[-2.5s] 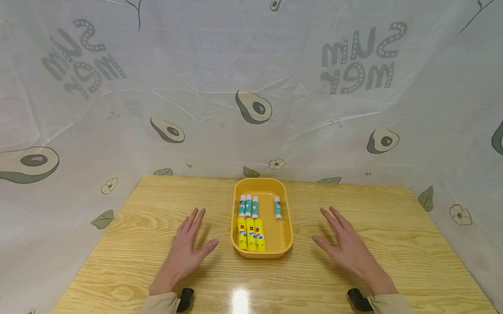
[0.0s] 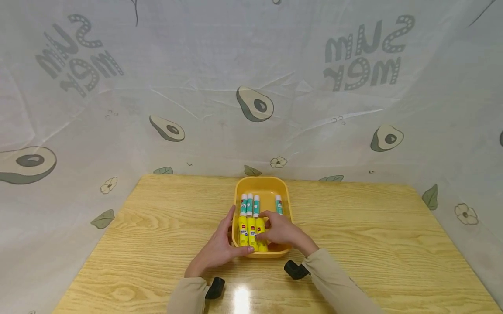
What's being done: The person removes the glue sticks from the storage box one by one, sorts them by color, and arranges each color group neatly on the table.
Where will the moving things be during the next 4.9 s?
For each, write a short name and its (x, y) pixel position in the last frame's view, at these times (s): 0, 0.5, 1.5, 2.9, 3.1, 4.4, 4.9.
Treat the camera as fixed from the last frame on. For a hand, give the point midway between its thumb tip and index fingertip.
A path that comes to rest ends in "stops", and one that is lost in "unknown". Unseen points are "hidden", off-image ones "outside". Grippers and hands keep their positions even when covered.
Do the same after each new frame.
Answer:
yellow glue stick: (261, 235) (262, 235) (270, 217) (305, 231) (306, 234) (305, 241) (306, 240)
right hand: (261, 228) (262, 230) (272, 209) (307, 220) (308, 224) stops

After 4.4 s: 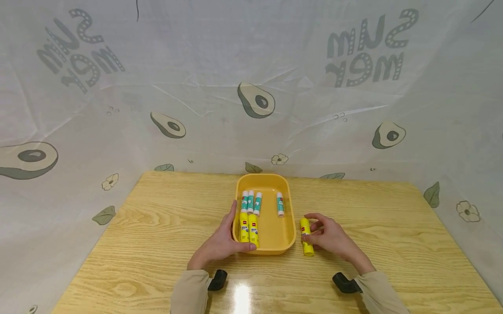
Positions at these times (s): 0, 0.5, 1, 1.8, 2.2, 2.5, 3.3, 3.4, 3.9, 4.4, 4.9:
right hand: (307, 227) (309, 224) (313, 216) (299, 201) (286, 202) (277, 204) (259, 213) (258, 215) (255, 223) stops

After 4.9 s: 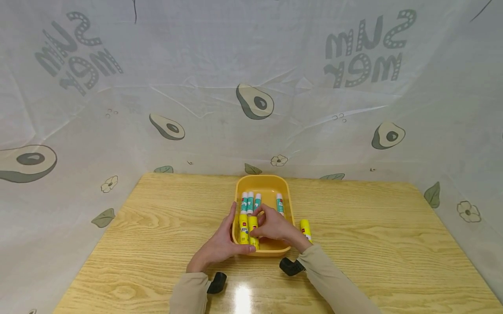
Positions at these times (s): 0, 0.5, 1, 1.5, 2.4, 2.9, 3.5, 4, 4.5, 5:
yellow glue stick: (254, 232) (254, 232) (256, 226) (257, 220) (279, 212) (293, 214) (308, 225) (318, 231) (322, 238) (320, 239)
right hand: (256, 225) (256, 222) (256, 215) (259, 208) (283, 199) (297, 201) (311, 211) (321, 217) (323, 225) (322, 227)

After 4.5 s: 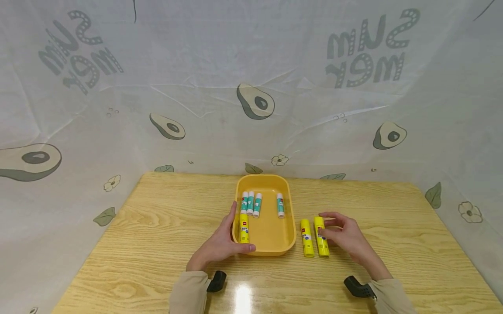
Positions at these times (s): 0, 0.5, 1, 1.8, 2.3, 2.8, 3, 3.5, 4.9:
right hand: (323, 223) (322, 225) (321, 227) (322, 226) (323, 225) (325, 224) (327, 220) (320, 207) (263, 207)

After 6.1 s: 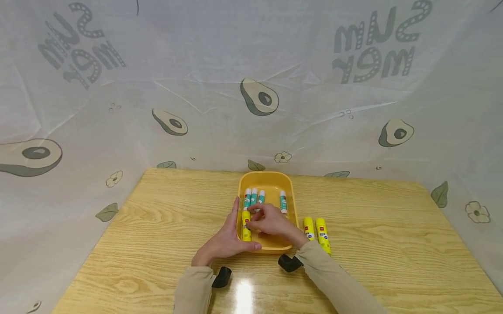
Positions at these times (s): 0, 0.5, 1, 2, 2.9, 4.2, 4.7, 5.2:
yellow glue stick: (247, 227) (249, 228) (252, 228) (256, 226) (273, 217) (306, 217) (321, 220) (330, 225)
right hand: (251, 218) (252, 221) (253, 222) (256, 216) (275, 205) (308, 203) (323, 206) (331, 209)

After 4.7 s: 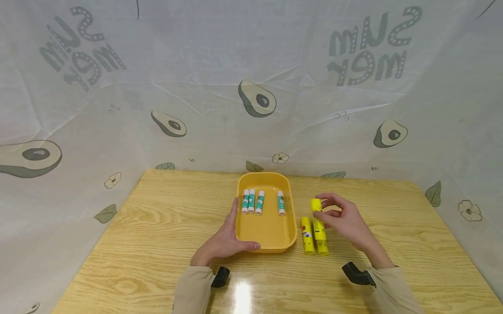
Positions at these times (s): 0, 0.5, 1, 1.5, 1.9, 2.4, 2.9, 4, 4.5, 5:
yellow glue stick: (318, 219) (327, 224) (333, 231) (335, 236) (335, 238) (332, 237) stops
right hand: (320, 205) (328, 209) (333, 216) (336, 222) (336, 225) (334, 224) (332, 225) (333, 222) (334, 221) (337, 220)

